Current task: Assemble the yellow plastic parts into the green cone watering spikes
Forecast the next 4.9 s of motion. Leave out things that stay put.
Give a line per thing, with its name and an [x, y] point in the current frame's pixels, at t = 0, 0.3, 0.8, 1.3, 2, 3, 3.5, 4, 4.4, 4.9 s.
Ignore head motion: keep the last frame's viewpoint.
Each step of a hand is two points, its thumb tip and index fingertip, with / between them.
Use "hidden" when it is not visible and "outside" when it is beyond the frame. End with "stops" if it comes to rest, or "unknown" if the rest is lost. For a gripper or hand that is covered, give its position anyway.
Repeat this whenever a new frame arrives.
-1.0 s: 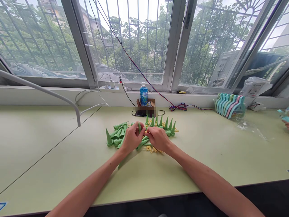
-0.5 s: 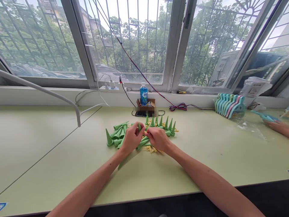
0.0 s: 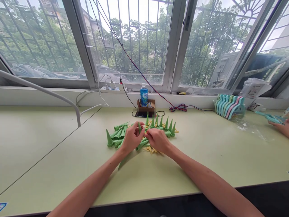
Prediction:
green cone watering spike: [140, 128] [140, 129] [141, 129] [141, 129] [141, 129] [134, 125] [133, 124] [140, 121] stops
small yellow plastic valve: [145, 133] [144, 133] [144, 133] [145, 135] [144, 136] [138, 130] hidden hidden hidden hidden
left hand: [145, 129]/[144, 127] [142, 124]/[144, 123] [143, 124]/[144, 123] [144, 125]/[144, 122] [145, 125]/[145, 123] [137, 121]/[137, 122] [137, 121]/[137, 124] [141, 118]/[140, 123] [142, 116]/[140, 120] [139, 119]/[139, 120]
right hand: [146, 135]/[150, 139] [144, 135]/[149, 140] [143, 135]/[148, 140] [142, 136]/[145, 137] [144, 137]/[146, 140] [144, 134]/[144, 135] [133, 150]/[139, 155] [128, 161]/[134, 165] [124, 167]/[133, 168] [122, 172]/[132, 170]

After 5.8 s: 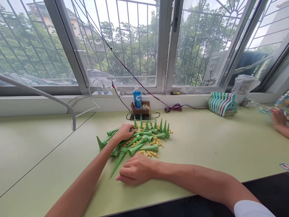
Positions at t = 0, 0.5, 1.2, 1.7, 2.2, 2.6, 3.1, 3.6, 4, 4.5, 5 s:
green cone watering spike: [135, 131] [135, 131] [132, 130] [133, 128] [128, 121] [125, 129] [122, 133] [120, 134] stops
left hand: [136, 130]/[136, 132] [137, 130]/[136, 131] [136, 131]/[136, 130] [136, 130]/[136, 129] [133, 118]/[132, 123] [131, 125]/[128, 132] [127, 124]/[126, 131] [126, 125]/[127, 131] stops
right hand: [117, 181]/[130, 177] [117, 180]/[131, 177] [118, 180]/[130, 177] [118, 180]/[131, 177] [118, 181]/[130, 177] [121, 182]/[132, 176] [122, 177]/[133, 172] [134, 137]/[137, 140] [139, 128]/[134, 128] [137, 129]/[135, 131] [137, 123]/[132, 123]

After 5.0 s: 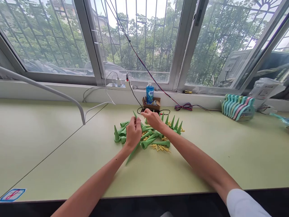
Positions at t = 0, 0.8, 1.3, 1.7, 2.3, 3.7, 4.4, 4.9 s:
green cone watering spike: [139, 122] [147, 126] [146, 126] [146, 126] [147, 127] [148, 124] stops
left hand: [139, 118]/[140, 124] [147, 121]/[144, 128] [147, 122]/[144, 128] [147, 122]/[144, 128] [147, 122]/[145, 128] [154, 128]/[149, 129] [151, 126]/[149, 127] [152, 126]/[150, 128]
right hand: [147, 117]/[142, 116] [159, 129]/[153, 128] [156, 130]/[150, 130] [156, 130]/[150, 130] [156, 130]/[151, 131] [159, 127]/[155, 127] [156, 128]/[153, 130] [156, 128]/[154, 130]

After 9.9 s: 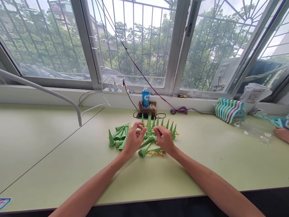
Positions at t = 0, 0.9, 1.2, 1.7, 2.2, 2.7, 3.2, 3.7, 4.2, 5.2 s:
green cone watering spike: [149, 128] [149, 127] [149, 128] [150, 128] [150, 128] [147, 131] [147, 133] [148, 133] [149, 134] [148, 132]
left hand: [146, 129]/[145, 126] [150, 131]/[150, 129] [151, 133]/[150, 131] [149, 130]/[148, 127] [146, 128]/[144, 131] [144, 126]/[146, 132] [146, 127]/[147, 133] [148, 129]/[148, 132] [151, 133]/[148, 130] [144, 124]/[146, 134]

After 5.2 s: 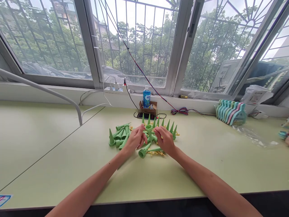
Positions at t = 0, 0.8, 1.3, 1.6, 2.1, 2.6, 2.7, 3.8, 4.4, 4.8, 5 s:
left hand: [144, 124]/[147, 134] [146, 126]/[150, 130] [149, 131]/[148, 127] [149, 133]/[148, 125] [147, 127]/[146, 127] [146, 126]/[149, 130] [146, 126]/[149, 130] [148, 127]/[148, 130] [149, 130]/[148, 128] [150, 131]/[148, 125] [151, 133]/[149, 126]

